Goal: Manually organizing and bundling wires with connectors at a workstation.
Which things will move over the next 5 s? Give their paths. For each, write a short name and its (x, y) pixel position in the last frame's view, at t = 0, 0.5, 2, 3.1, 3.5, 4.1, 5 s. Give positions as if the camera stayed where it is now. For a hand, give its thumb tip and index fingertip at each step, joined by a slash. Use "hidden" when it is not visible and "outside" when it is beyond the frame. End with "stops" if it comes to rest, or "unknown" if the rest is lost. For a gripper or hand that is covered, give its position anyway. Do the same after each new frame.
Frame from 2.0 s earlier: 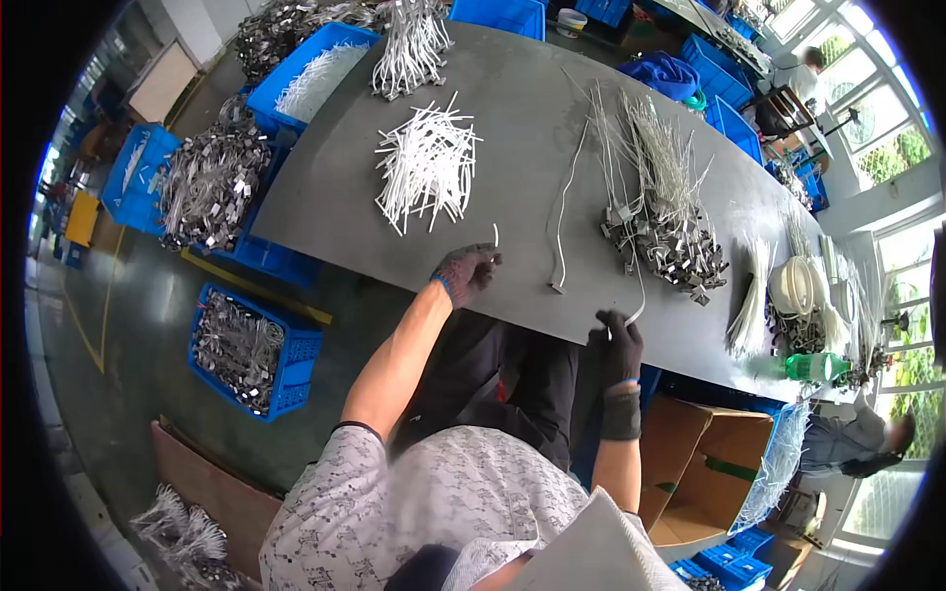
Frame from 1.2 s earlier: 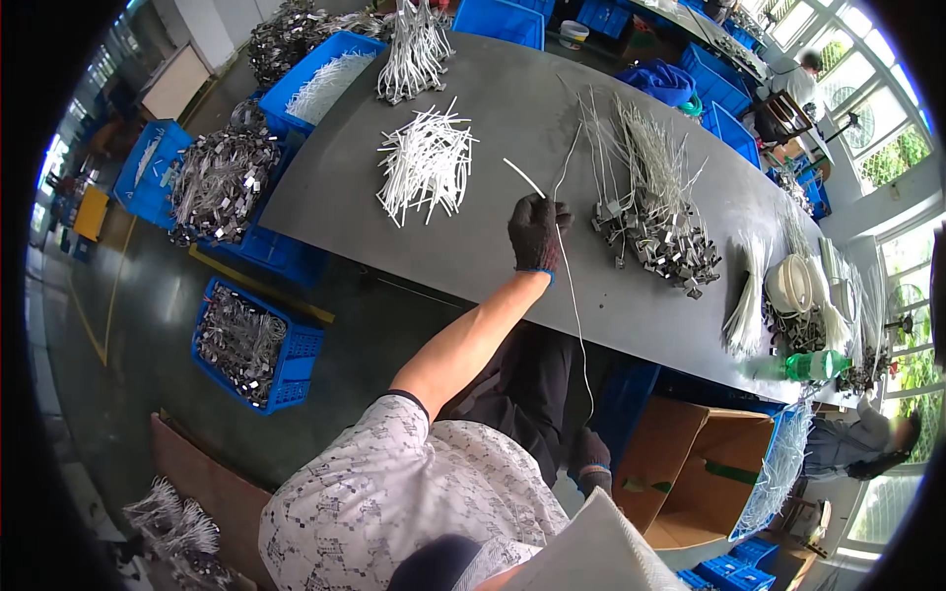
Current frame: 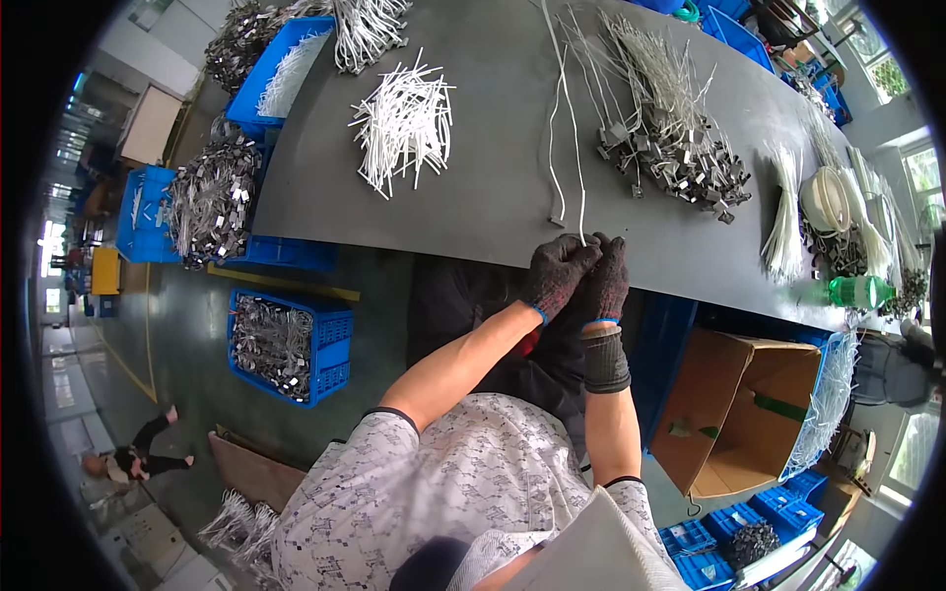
white wire with connector: (573, 126) (542, 103) stops
white wire with connector: hidden hidden (599, 262) (585, 281) (599, 289) (574, 138) (553, 120)
short white sleeve tube: (582, 216) (502, 168) hidden hidden hidden hidden hidden
short white sleeve tube: hidden hidden (538, 175) (494, 137) (580, 193) (586, 222) hidden
left hand: (600, 250)/(600, 250) (464, 152)/(453, 153) (565, 194)/(566, 192) (523, 160)/(525, 159) (598, 212)/(597, 217) (607, 258)/(608, 254) (450, 163)/(445, 165)
right hand: (617, 244)/(600, 231) (630, 190)/(643, 191) (613, 383)/(613, 378) (614, 393)/(615, 391) (613, 391)/(614, 389) (619, 246)/(596, 241) (628, 236)/(615, 236)

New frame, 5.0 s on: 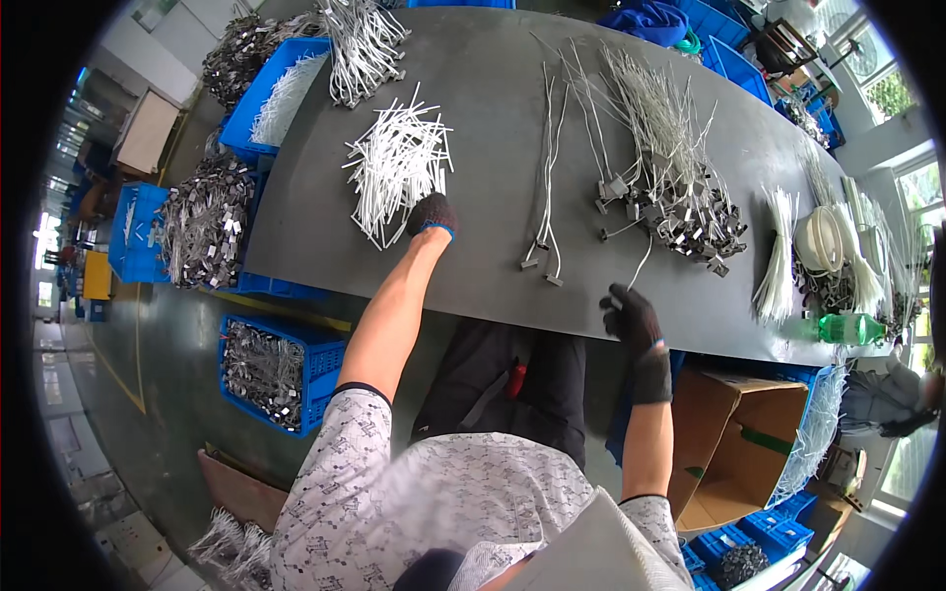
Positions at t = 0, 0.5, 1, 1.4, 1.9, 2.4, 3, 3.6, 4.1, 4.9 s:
white wire with connector: (647, 251) (633, 367) (604, 338) (596, 280) (594, 186) (550, 176) hidden hidden hidden hidden
white wire with connector: hidden hidden hidden hidden hidden hidden (632, 356) (593, 325) (597, 249) (586, 206)
short white sleeve tube: hidden (490, 215) (529, 191) (580, 225) (588, 283) hidden hidden hidden hidden hidden
short white sleeve tube: hidden hidden hidden hidden hidden hidden (454, 213) (521, 180) (597, 248) (591, 289)
left hand: (444, 208)/(439, 210) (504, 235)/(506, 240) (563, 212)/(568, 216) (604, 262)/(604, 269) (594, 318)/(598, 310) (510, 228)/(502, 230) (467, 230)/(469, 235) (550, 205)/(555, 207) (616, 274)/(612, 287) (598, 320)/(600, 317)
right hand: (622, 293)/(609, 290) (595, 470)/(597, 467) (603, 431)/(604, 428) (599, 413)/(600, 405) (603, 303)/(583, 296) (608, 224)/(613, 232) (607, 456)/(612, 445) (604, 426)/(606, 422) (593, 392)/(595, 384) (591, 314)/(592, 303)

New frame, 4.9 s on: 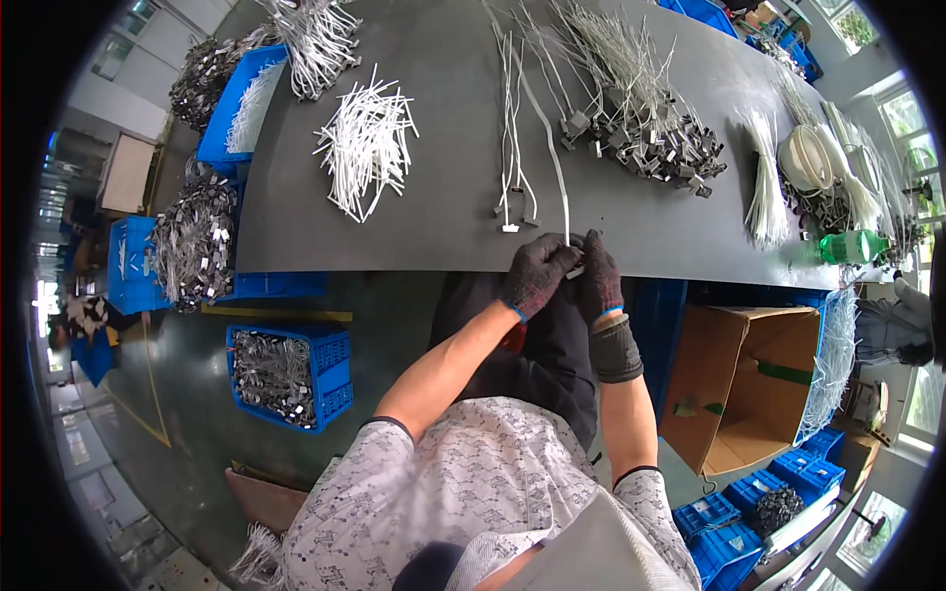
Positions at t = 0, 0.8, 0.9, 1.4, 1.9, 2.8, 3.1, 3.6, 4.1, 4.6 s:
white wire with connector: (551, 145) (471, 141) (471, 141) (471, 141) (471, 141) (471, 141) (471, 141) (471, 141) (506, 113) hidden
white wire with connector: hidden hidden hidden (654, 210) (626, 270) (566, 179) (552, 147) (512, 129) (515, 121) hidden
short white sleeve tube: hidden hidden hidden (420, 144) (512, 160) (565, 182) (577, 228) hidden hidden hidden
left hand: (579, 249)/(581, 247) (426, 135)/(418, 141) (421, 133)/(418, 138) (438, 167)/(438, 168) (538, 183)/(540, 183) (597, 208)/(593, 222) (596, 262)/(594, 258) (526, 191)/(510, 202) (521, 134)/(511, 129) (416, 140)/(407, 145)
right hand: (575, 249)/(575, 240) (644, 189)/(664, 189) (650, 200)/(666, 200) (643, 246)/(640, 245) (614, 399)/(615, 388) (604, 322)/(604, 314) (605, 252)/(588, 243) (617, 220)/(613, 216) (652, 198)/(671, 194) (648, 277)/(640, 276)

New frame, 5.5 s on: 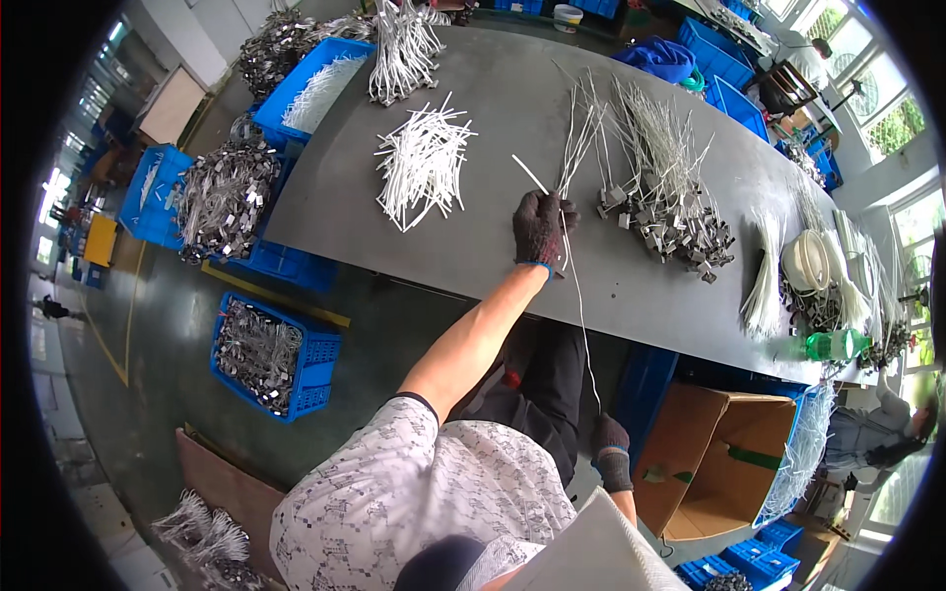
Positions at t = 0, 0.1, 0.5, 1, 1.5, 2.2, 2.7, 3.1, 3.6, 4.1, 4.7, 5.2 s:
white wire with connector: (581, 310) (581, 312) (606, 250) (602, 199) (579, 190) stops
white wire with connector: hidden hidden hidden hidden hidden (624, 374) (600, 313) (598, 314) (578, 284) (590, 298) (595, 201) hidden
short white sleeve tube: (531, 174) (536, 177) (607, 274) (590, 263) (587, 240) (587, 240) hidden hidden hidden hidden hidden hidden
short white sleeve tube: hidden hidden hidden hidden hidden (511, 197) (549, 173) (585, 215) (552, 222) (583, 251) (592, 276) hidden
left hand: (558, 195)/(561, 199) (560, 198)/(562, 202) (608, 306)/(604, 306) (592, 291)/(590, 296) (464, 198)/(450, 202) (511, 215)/(513, 222) (570, 194)/(572, 198) (598, 232)/(599, 242) (571, 237)/(566, 248) (586, 224)/(588, 232) (598, 301)/(600, 298) (506, 192)/(495, 199)
right hand: (599, 423)/(598, 421) (596, 427)/(596, 426) (607, 367)/(606, 359) (609, 276)/(606, 277) (661, 271)/(669, 272) (587, 468)/(586, 464) (597, 424)/(598, 421) (593, 426)/(593, 422) (622, 408)/(621, 392) (582, 410)/(576, 410) (610, 294)/(593, 289) (656, 272)/(662, 280)

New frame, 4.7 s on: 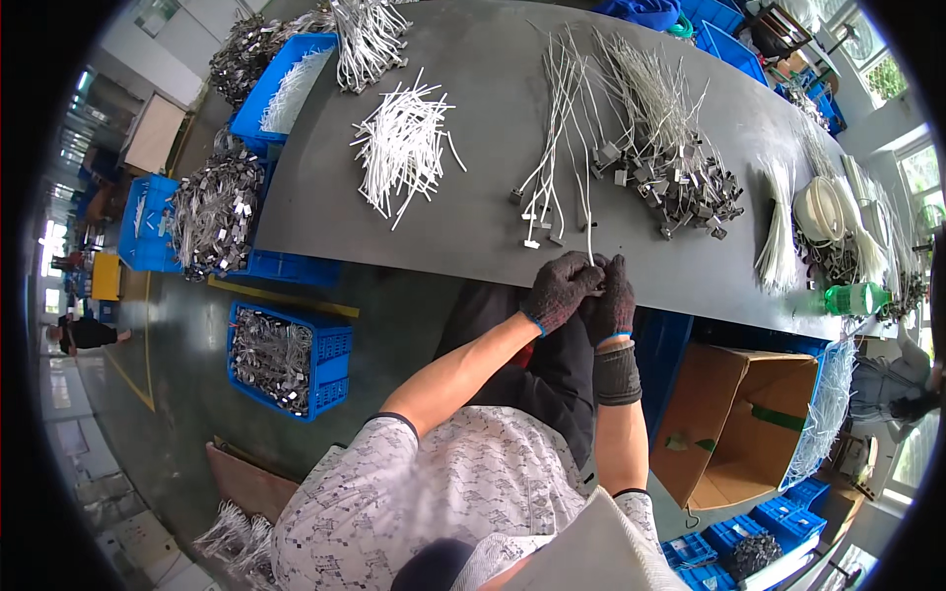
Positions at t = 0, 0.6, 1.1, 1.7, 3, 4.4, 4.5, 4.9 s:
white wire with connector: hidden hidden (691, 262) (605, 313) (581, 143) hidden hidden hidden
short white sleeve tube: (455, 152) (455, 152) (461, 162) (579, 189) (581, 201) hidden hidden hidden
left hand: (599, 271)/(601, 266) (491, 163)/(481, 171) (472, 187)/(468, 190) (599, 208)/(600, 214) (577, 230)/(574, 234) (428, 217)/(429, 218) (431, 218)/(431, 219) (442, 214)/(441, 218)
right hand: (612, 260)/(595, 256) (662, 231)/(670, 238) (654, 293)/(657, 287) (607, 408)/(605, 403) (629, 239)/(633, 230) (598, 445)/(599, 443) stops

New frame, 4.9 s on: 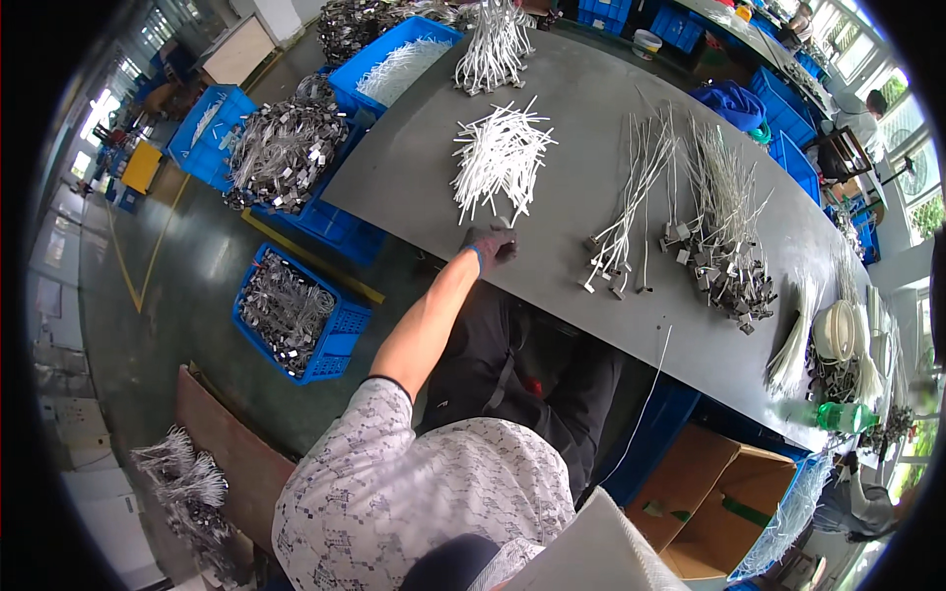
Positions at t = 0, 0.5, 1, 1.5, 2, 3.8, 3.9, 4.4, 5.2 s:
white wire with connector: (645, 406) (640, 333) (656, 319) (673, 285) (652, 233) hidden hidden hidden hidden
white wire with connector: hidden hidden hidden hidden hidden (632, 349) (632, 348) (630, 356) (661, 216)
short white sleeve tube: (516, 216) (615, 194) (674, 235) (667, 321) (638, 283) hidden hidden hidden hidden
short white sleeve tube: hidden hidden hidden hidden hidden (615, 206) (616, 206) (623, 217) (649, 280)
left hand: (518, 235)/(515, 238) (639, 221)/(640, 227) (671, 276)/(669, 281) (668, 345)/(664, 347) (644, 304)/(640, 316) (646, 238)/(647, 244) (643, 233)/(643, 238) (639, 244)/(639, 249) (644, 313)/(637, 318)
right hand: (584, 492)/(583, 488) (614, 434)/(617, 428) (604, 447)/(605, 445) (648, 390)/(655, 375) (668, 321)/(659, 319) (611, 455)/(612, 453) (611, 458)/(611, 457) (606, 461)/(606, 460) (670, 323)/(675, 312)

